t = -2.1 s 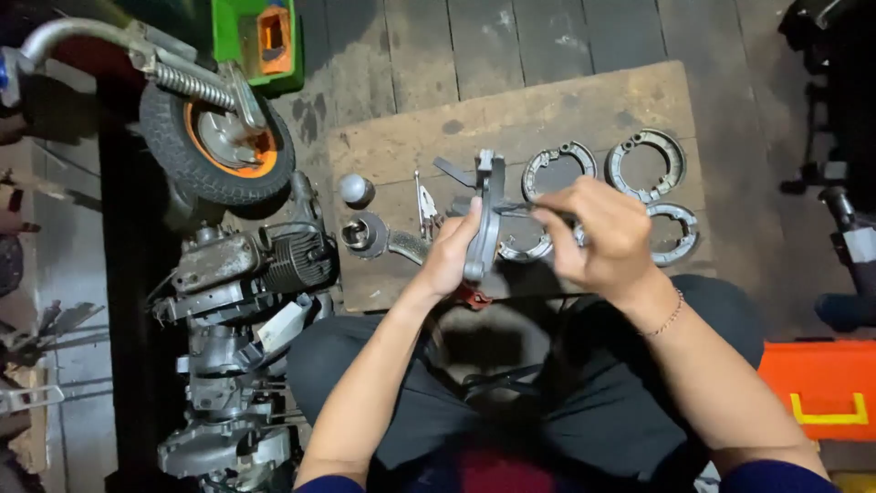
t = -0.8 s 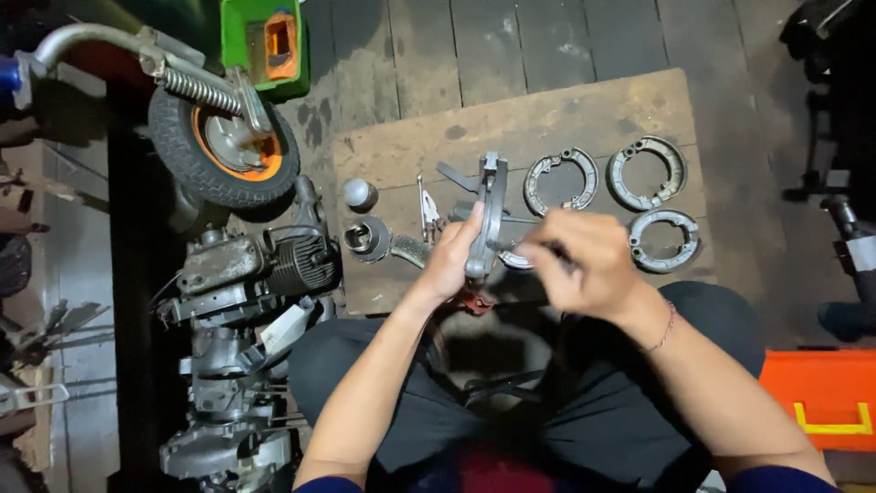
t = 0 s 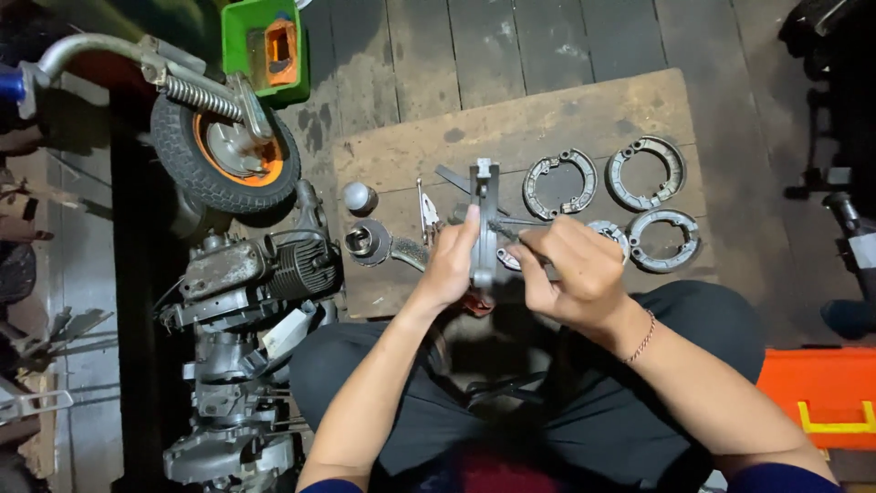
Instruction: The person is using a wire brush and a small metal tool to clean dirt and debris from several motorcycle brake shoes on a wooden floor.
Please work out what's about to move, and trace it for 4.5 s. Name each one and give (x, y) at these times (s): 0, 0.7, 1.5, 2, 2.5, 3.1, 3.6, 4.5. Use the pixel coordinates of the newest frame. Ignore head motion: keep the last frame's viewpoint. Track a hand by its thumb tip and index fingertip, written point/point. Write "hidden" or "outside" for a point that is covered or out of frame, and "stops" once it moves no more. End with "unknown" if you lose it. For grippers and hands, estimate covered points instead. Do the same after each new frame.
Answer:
large grey curved brake shoe: (485, 223) (474, 216) (501, 231) (511, 246) (496, 247) (494, 257) (505, 250) (433, 222)
dark metal drill bit: (520, 240) (510, 250) (536, 220) (657, 123) (633, 139) (611, 162) (557, 173) (538, 207)
left hand: (469, 210)/(487, 257) (466, 200)/(480, 249) (486, 214)/(482, 267) (499, 238)/(489, 291) (486, 232)/(493, 278) (477, 246)/(467, 303) (443, 191)/(517, 251) (427, 187)/(434, 201)
right hand: (516, 239)/(518, 240) (510, 246)/(514, 255) (538, 221)/(538, 235) (671, 116)/(662, 120) (640, 131)/(635, 133) (631, 155)/(604, 152) (547, 179)/(546, 160) (524, 204)/(517, 205)

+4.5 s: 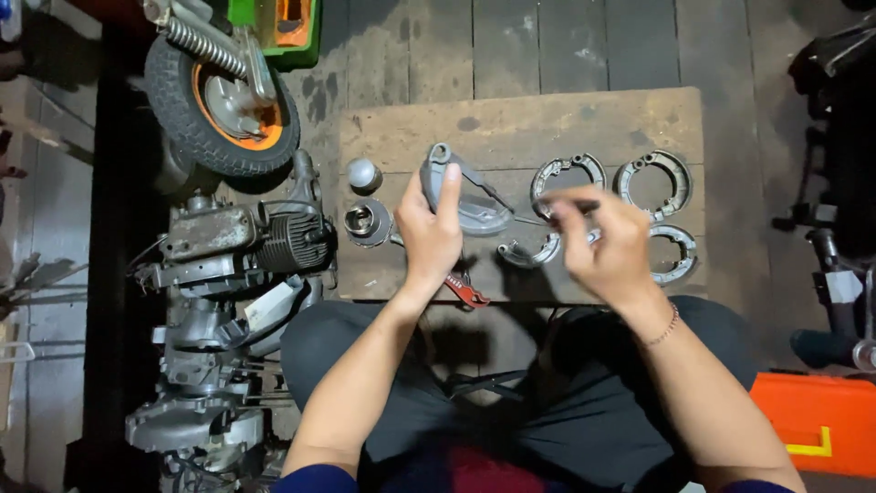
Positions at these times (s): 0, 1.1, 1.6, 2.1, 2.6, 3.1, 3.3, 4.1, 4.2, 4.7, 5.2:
large grey curved brake shoe: (454, 205) (459, 202) (460, 204) (448, 203) (416, 201) (421, 203) (427, 202) (427, 206) (412, 206) (427, 205) (410, 203)
dark metal drill bit: (568, 204) (540, 223) (541, 227) (573, 187) (600, 164) (588, 198) (552, 211) (551, 199) (553, 192) (558, 218) (585, 169)
left hand: (456, 168)/(457, 183) (480, 173)/(465, 198) (470, 170)/(461, 192) (457, 168)/(451, 190) (410, 154)/(416, 178) (425, 159)/(429, 187) (424, 158)/(434, 188) (428, 164)/(434, 183) (413, 163)/(414, 187) (431, 158)/(434, 192) (402, 156)/(414, 182)
right hand: (554, 199)/(545, 199) (535, 217)/(528, 217) (543, 224)/(534, 225) (582, 195)/(566, 185) (605, 166)/(596, 166) (584, 189)/(558, 187) (550, 216)/(532, 205) (562, 199)/(558, 209) (570, 192)/(562, 197) (552, 219)/(552, 211) (584, 171)/(578, 171)

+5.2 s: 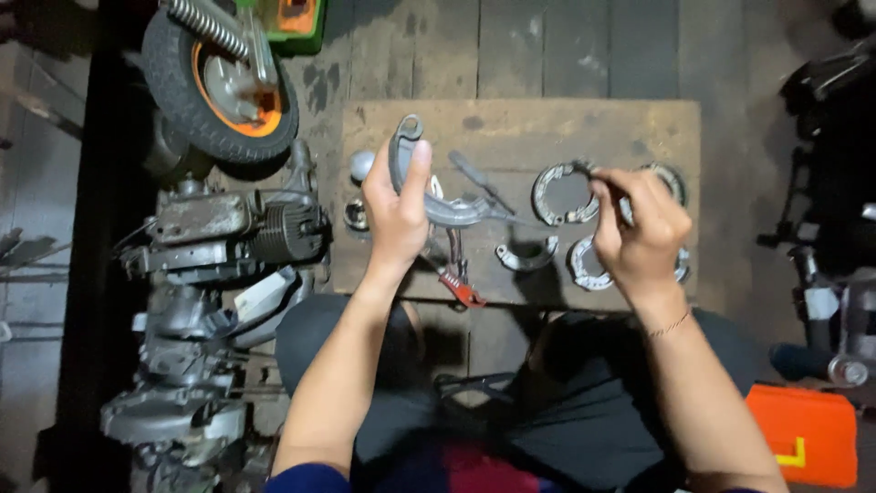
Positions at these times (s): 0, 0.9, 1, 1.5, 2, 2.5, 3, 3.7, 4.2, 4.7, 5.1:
large grey curved brake shoe: (424, 196) (419, 200) (430, 199) (436, 197) (462, 201) (439, 193) (444, 196) (443, 194) (443, 193) (515, 199) (546, 211)
dark metal drill bit: (600, 174) (585, 192) (591, 190) (597, 193) (535, 223) (543, 224) (555, 227) (546, 224) (602, 199) (611, 185) (605, 176)
left hand: (422, 146)/(430, 175) (418, 149)/(428, 172) (433, 150)/(438, 174) (442, 149)/(443, 178) (478, 162)/(458, 190) (439, 146)/(445, 173) (451, 149)/(447, 181) (445, 145)/(445, 181) (433, 146)/(447, 180) (511, 194)/(512, 166) (544, 243)/(549, 175)
right hand: (599, 176)/(593, 175) (583, 191)/(578, 187) (587, 185)/(583, 183) (598, 185)/(593, 186) (546, 225)/(539, 226) (560, 219)/(554, 222) (573, 224)/(565, 226) (560, 224)/(555, 225) (609, 194)/(602, 193) (639, 178)/(627, 176) (622, 174)/(617, 166)

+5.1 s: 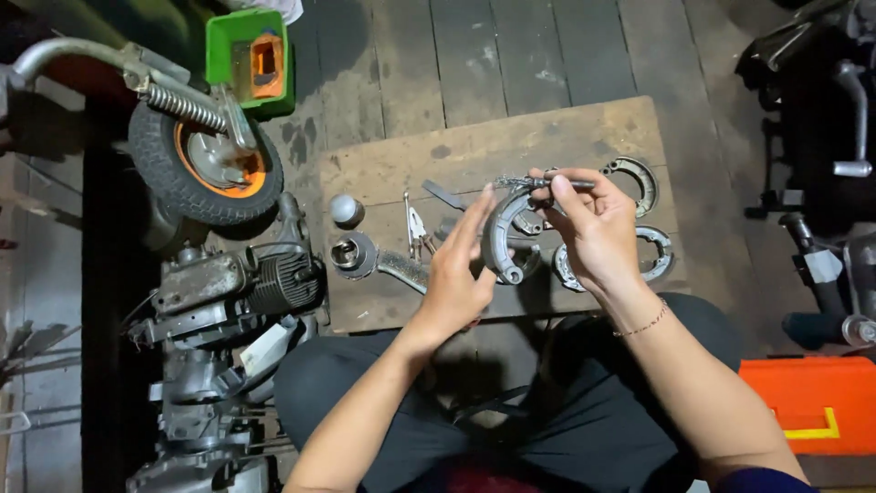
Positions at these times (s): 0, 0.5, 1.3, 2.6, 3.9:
large grey curved brake shoe: (498, 223) (471, 226) (442, 215) stops
dark metal drill bit: (545, 182) (570, 174) (537, 198) (503, 208) (511, 214)
left hand: (503, 253)/(490, 191) (488, 218)/(471, 231) (450, 214)/(456, 234) stops
right hand: (559, 177)/(554, 171) (573, 170)/(568, 166) (541, 195)/(536, 194) (520, 220)/(505, 220) (526, 218)/(511, 223)

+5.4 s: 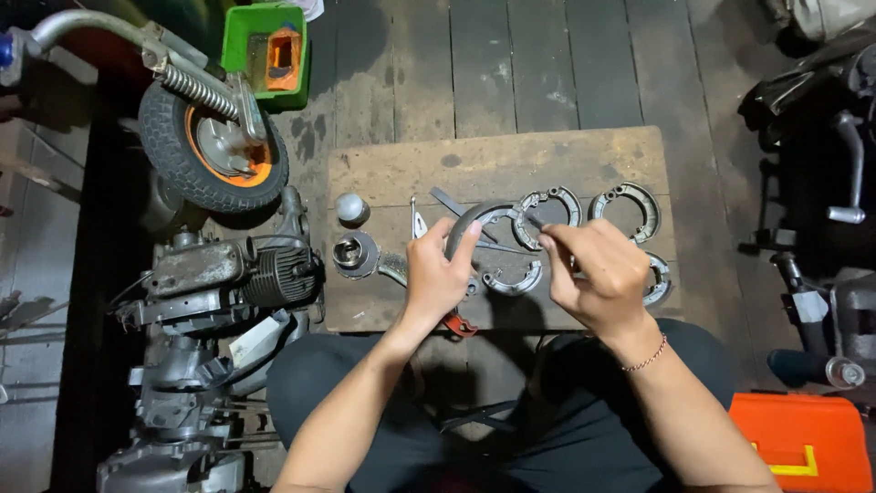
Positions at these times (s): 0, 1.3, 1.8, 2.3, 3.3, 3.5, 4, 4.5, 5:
large grey curved brake shoe: (461, 225) (475, 232) (491, 242) (488, 250) (397, 181) (395, 174) (400, 180) (418, 178) (446, 188)
dark metal drill bit: (539, 223) (564, 218) (503, 280) (505, 272) (472, 264) (468, 287) stops
pair of long metal files: (490, 245) (490, 245) (490, 245) (490, 245) (490, 245) (490, 245) (475, 246) (539, 131) (499, 225)
left hand: (477, 227)/(476, 248) (431, 207)/(479, 252) (433, 210)/(493, 247) (428, 214)/(484, 240) (369, 172)/(399, 204) (367, 172)/(403, 191) (366, 179)/(411, 226) (396, 178)/(430, 182) (439, 201)/(444, 183)
right hand: (551, 225)/(544, 231) (592, 220)/(582, 225) (502, 278)/(499, 272) (520, 273)/(509, 281) (492, 277)/(485, 269) (471, 275)/(479, 271) (505, 254)/(501, 246) (557, 163)/(554, 156) (563, 233)/(541, 216)

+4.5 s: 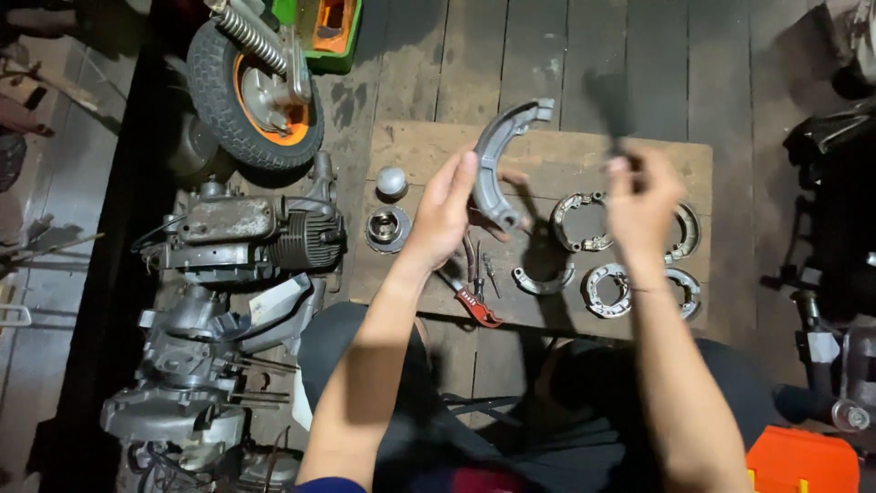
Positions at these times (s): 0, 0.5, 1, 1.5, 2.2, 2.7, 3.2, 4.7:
large grey curved brake shoe: (489, 151) (510, 167) (522, 173) (525, 174) (526, 168) (519, 160) (515, 168) (522, 187)
pair of long metal files: (612, 123) (571, 210) (576, 221) (571, 231) (578, 225) (578, 219) (586, 229) (573, 235)
left hand: (469, 147)/(497, 157) (503, 179)/(506, 162) (511, 194)/(511, 166) (513, 198)/(515, 166) (515, 193)/(515, 167) (511, 188)/(509, 159) (506, 188)/(504, 165) (514, 202)/(520, 177)
right hand: (617, 160)/(616, 152) (622, 230)/(606, 208) (634, 243)/(609, 212) (628, 244)/(598, 217) (625, 254)/(610, 247) (616, 250)/(604, 241) (640, 237)/(613, 228) (623, 246)/(606, 229)

